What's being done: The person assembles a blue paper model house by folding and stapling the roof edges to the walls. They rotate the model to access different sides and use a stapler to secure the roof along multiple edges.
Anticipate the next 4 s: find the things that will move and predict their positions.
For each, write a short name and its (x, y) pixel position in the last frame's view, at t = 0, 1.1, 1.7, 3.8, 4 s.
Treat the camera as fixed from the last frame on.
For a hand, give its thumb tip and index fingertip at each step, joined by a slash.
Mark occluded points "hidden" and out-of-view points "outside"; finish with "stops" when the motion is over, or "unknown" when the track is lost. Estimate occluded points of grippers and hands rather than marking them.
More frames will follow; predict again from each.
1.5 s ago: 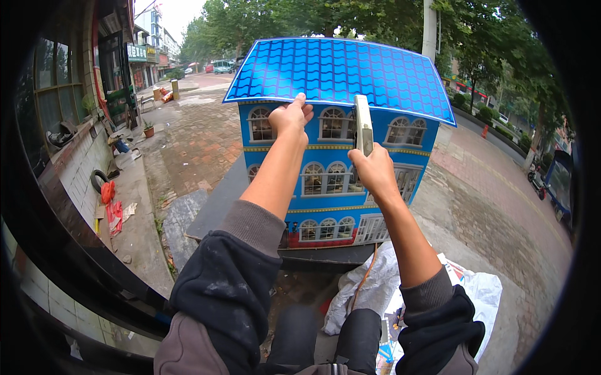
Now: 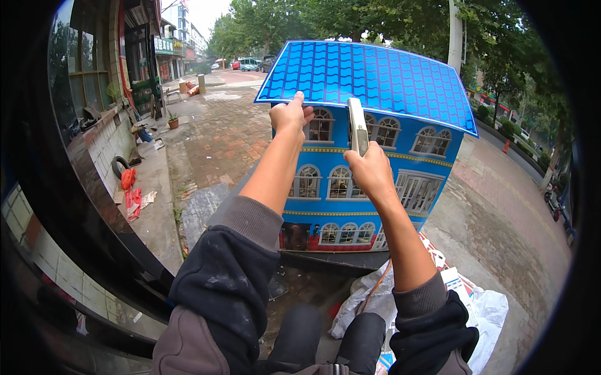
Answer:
cream stapler: (358, 129) (326, 123) (326, 124) (285, 118) (288, 120)
left hand: (299, 93)/(300, 100) (305, 95)/(307, 106) (303, 95)/(305, 105) (269, 98)/(273, 104) (268, 96)/(269, 103)
right hand: (351, 153)/(361, 155) (328, 150)/(337, 157) (324, 148)/(340, 149) (282, 146)/(295, 143) (285, 149)/(299, 145)

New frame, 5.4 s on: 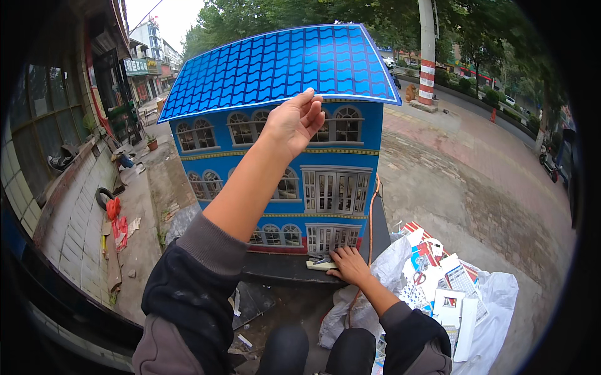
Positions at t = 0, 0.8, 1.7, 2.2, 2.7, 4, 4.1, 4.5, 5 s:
cream stapler: (323, 264) (335, 266) (335, 266) (327, 263) (327, 264) (359, 124) (358, 124) (332, 124) (323, 126)
left hand: (309, 90)/(312, 96) (313, 91)/(314, 96) (327, 93)/(328, 99) (332, 94)/(331, 102) (332, 94)/(335, 107) (311, 97)/(314, 105) (313, 97)/(314, 104) (314, 98)/(319, 107) (316, 98)/(317, 108)
right hand: (327, 271)/(333, 254) (354, 93)/(345, 99) (355, 100)/(350, 103) (335, 270)/(340, 255) (346, 274)/(347, 257) (355, 153)/(372, 158) (355, 154)/(372, 159) (337, 156)/(348, 166) (328, 155)/(345, 157)

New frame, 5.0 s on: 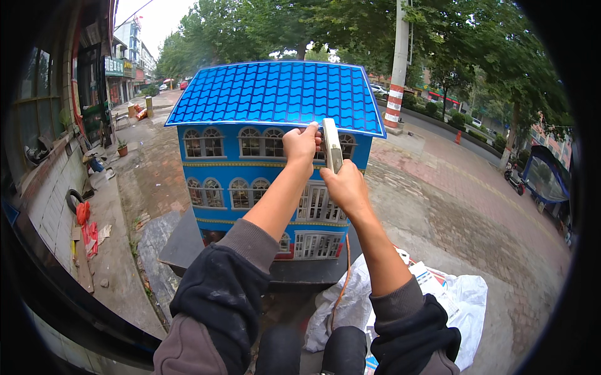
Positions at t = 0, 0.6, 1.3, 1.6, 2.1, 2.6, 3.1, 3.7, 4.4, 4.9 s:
cream stapler: (332, 147) (385, 195) (307, 271) (327, 270) (327, 270) (327, 270) (308, 271) (329, 260) (376, 147) (373, 150)
left hand: (316, 123)/(316, 132) (355, 121)/(353, 131) (343, 123)/(345, 127) (345, 123)/(347, 126) (347, 122)/(342, 131) (350, 125)/(347, 129) (352, 125)/(352, 131) stops
right hand: (326, 171)/(336, 173) (375, 218)/(374, 218) (307, 280)/(314, 267) (337, 198)/(335, 198) (357, 127)/(353, 131) (359, 128)/(358, 127) (314, 285)/(316, 266) (335, 277)/(340, 265) (370, 171)/(373, 176) (364, 171)/(372, 175)

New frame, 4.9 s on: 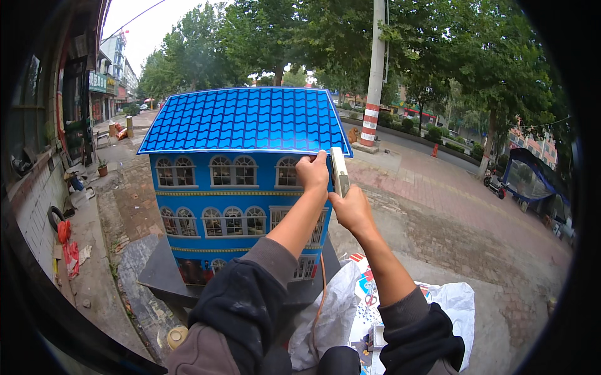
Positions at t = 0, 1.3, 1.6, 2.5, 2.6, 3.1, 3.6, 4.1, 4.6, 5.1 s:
blue paper model house: (244, 186) (200, 199) (201, 200) (204, 201) (204, 201) (202, 202) (196, 203) stops
cream stapler: (340, 173) (317, 272) stops
left hand: (322, 151)/(322, 159) (135, 168)/(133, 179) (139, 166)/(140, 176) (173, 171)/(157, 143) (165, 172)/(157, 142) (151, 175)/(140, 148) (249, 201)/(250, 191) (252, 232)/(257, 227) (205, 208)/(207, 194) (222, 139)/(244, 101)
right hand: (332, 195)/(341, 198) (289, 229)/(292, 220) (242, 155)/(236, 144) (217, 165)/(223, 146) (217, 163)/(222, 148) (262, 180)/(259, 170) outside (321, 350)/(325, 350) (339, 337)/(340, 338) (244, 159)/(231, 143)

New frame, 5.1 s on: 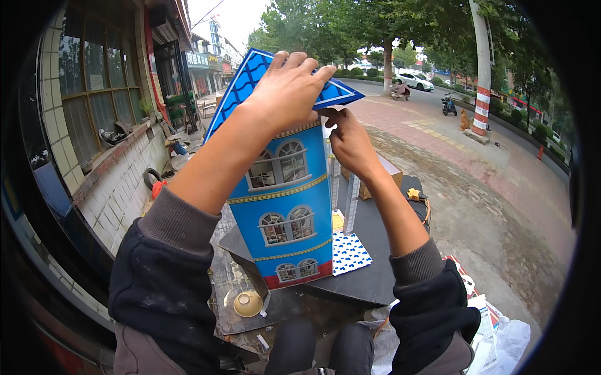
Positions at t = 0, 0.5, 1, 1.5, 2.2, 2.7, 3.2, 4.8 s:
blue paper model house: (284, 178) (283, 174) (290, 178) (278, 166) (277, 173) (282, 172) (288, 172) (274, 175)
left hand: (309, 106)/(331, 64) (293, 117)/(330, 73) (287, 127)/(317, 80) (289, 111)/(310, 63) (316, 118)/(311, 116) (316, 121)/(313, 118) (329, 131)/(329, 121) (333, 124)/(329, 106)
right hand: (338, 131)/(323, 111) (330, 130)/(331, 122) (318, 134)/(321, 130) (326, 95)/(316, 78) (321, 104)/(321, 106) (317, 110)/(312, 104) (323, 115)/(325, 114) (325, 118)/(327, 115)

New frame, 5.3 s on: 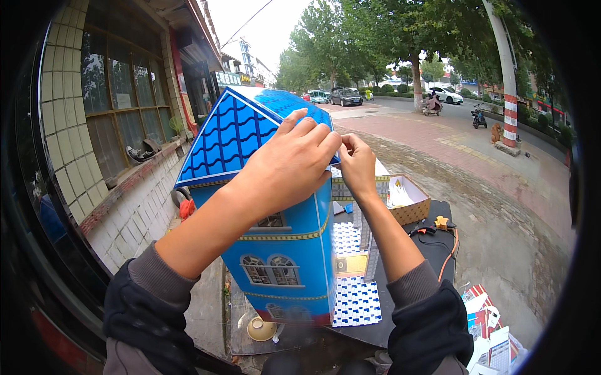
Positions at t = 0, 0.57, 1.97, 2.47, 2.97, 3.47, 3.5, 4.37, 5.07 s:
blue paper model house: (277, 216) (279, 225) (284, 214) (322, 208) (293, 214) (301, 206) (300, 206) (302, 204) (295, 196)
left hand: (323, 169)/(329, 146) (317, 170)/(326, 133) (261, 294)/(253, 298) (255, 247)/(268, 249) (212, 167)/(208, 160) (214, 127)/(212, 115) (215, 127)/(213, 115) (200, 128)/(214, 126) (212, 143)/(213, 140)
right hand: (338, 142)/(336, 140) (338, 133)/(330, 139) (384, 215)/(385, 205) (333, 254)/(353, 244) (363, 173)/(366, 188) (303, 134)/(298, 147) (303, 133)/(299, 147) (308, 142)/(305, 147) (309, 141)/(307, 148)

